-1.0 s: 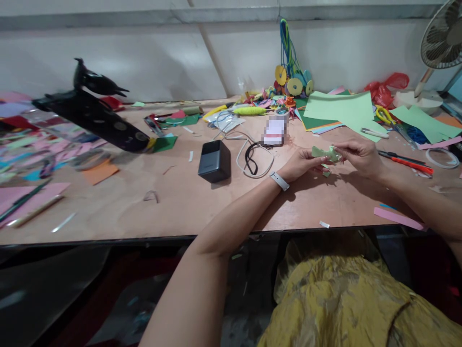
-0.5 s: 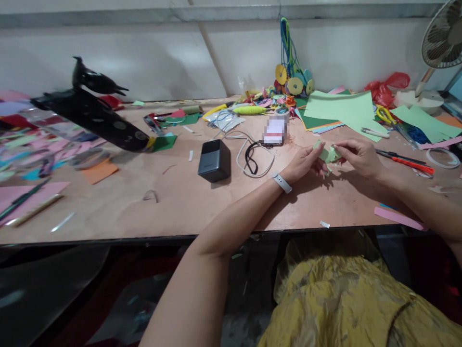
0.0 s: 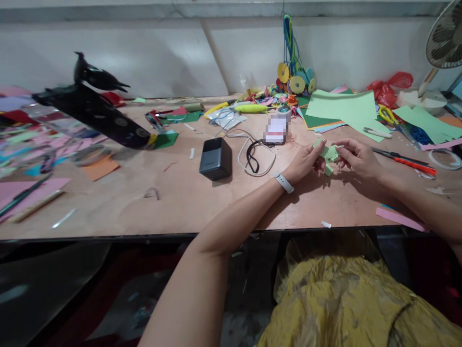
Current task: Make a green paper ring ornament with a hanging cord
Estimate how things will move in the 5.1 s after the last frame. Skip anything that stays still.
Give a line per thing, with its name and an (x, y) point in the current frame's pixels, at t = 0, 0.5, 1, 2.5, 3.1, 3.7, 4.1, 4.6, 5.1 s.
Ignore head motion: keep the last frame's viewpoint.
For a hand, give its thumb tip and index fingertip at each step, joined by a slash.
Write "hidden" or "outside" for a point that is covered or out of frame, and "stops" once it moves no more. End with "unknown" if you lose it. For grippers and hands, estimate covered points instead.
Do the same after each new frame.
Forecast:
left hand: (326, 139)/(325, 164) (328, 139)/(326, 162) (331, 143)/(332, 154) (335, 155)/(331, 159) (333, 160)/(334, 157) (333, 169)/(335, 165) (332, 164)/(334, 160) (330, 161)/(333, 155) (329, 161)/(331, 156)
right hand: (334, 148)/(331, 147) (334, 151)/(333, 148) (339, 156)/(330, 153) (338, 151)/(336, 153) (338, 157)/(334, 158) (335, 163)/(334, 165) (336, 158)/(336, 158) stops

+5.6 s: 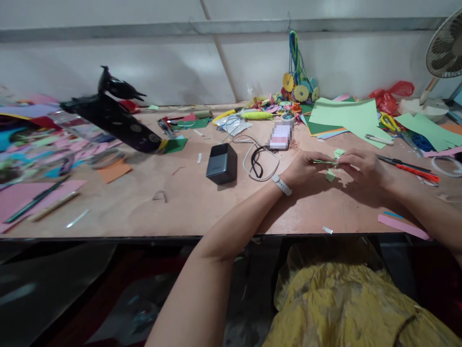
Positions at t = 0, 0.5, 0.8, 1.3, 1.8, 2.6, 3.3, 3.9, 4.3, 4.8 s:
left hand: (333, 168)/(334, 163) (332, 168)/(334, 163) (332, 169)/(335, 165) (331, 170)/(335, 167) (332, 170)/(335, 165) (338, 169)/(335, 169) (338, 173)/(336, 173) (328, 148)/(321, 157) (329, 153)/(323, 158) (330, 158)/(326, 161)
right hand: (340, 166)/(335, 167) (340, 165)/(336, 166) (341, 164)/(336, 165) (340, 165)/(336, 168) (338, 170)/(336, 170) (337, 159)/(332, 158) (333, 165)/(334, 167) (330, 179)/(332, 170) stops

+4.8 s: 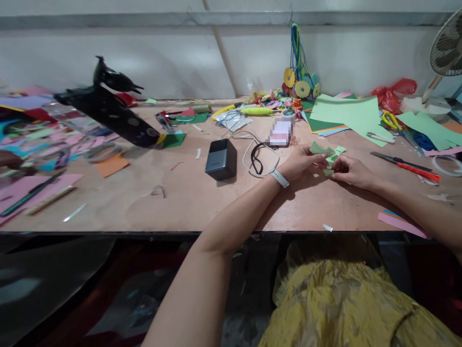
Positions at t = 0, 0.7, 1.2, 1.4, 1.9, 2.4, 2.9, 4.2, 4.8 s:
left hand: (331, 156)/(327, 159) (329, 153)/(326, 156) (330, 155)/(328, 157) (331, 159)/(333, 158) (331, 160)/(333, 158) (330, 161)/(333, 159) (331, 161)/(333, 160) (332, 170)/(333, 167) (333, 174)/(334, 167)
right hand: (330, 177)/(334, 171) (333, 172)/(334, 171) (338, 156)/(339, 157) (343, 151)/(341, 150) (341, 156)/(337, 159) (342, 156)/(338, 158) (341, 157)/(337, 158) (338, 162)/(338, 162) (339, 161)/(338, 161)

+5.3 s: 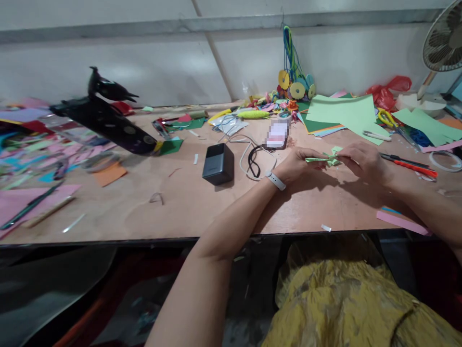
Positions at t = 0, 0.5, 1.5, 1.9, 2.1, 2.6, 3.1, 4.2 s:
left hand: (329, 167)/(330, 161) (328, 166)/(330, 161) (327, 166)/(327, 159) (328, 166)/(328, 159) (327, 166)/(327, 159) (327, 164)/(327, 159) (329, 164)/(326, 169) (330, 146)/(327, 169)
right hand: (340, 159)/(336, 161) (340, 160)/(336, 162) (339, 169)/(331, 170) (340, 168)/(332, 170) (340, 168)/(331, 171) (340, 168)/(332, 171) (337, 158)/(333, 160) (333, 153)/(338, 164)

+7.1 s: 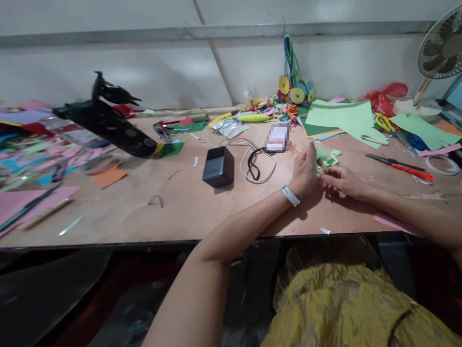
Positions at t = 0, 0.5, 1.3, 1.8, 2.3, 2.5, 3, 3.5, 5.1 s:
right hand: (317, 176)/(323, 180) (329, 162)/(333, 163) (335, 153)/(340, 155) (330, 163)/(331, 165) (329, 158)/(336, 155) (329, 157)/(335, 159) (334, 154)/(336, 154) (334, 153)/(335, 155) (337, 165)/(325, 161)

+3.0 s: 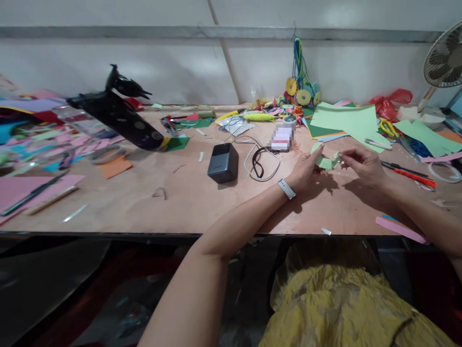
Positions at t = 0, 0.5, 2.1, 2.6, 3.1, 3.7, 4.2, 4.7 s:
left hand: (325, 142)/(327, 159) (327, 144)/(329, 155) (330, 155)/(329, 156) (336, 146)/(333, 150) (332, 153)/(330, 154) stops
right hand: (338, 156)/(340, 157) (339, 155)/(339, 157) (341, 167)/(329, 163) (342, 160)/(333, 156) (340, 163)/(331, 161) stops

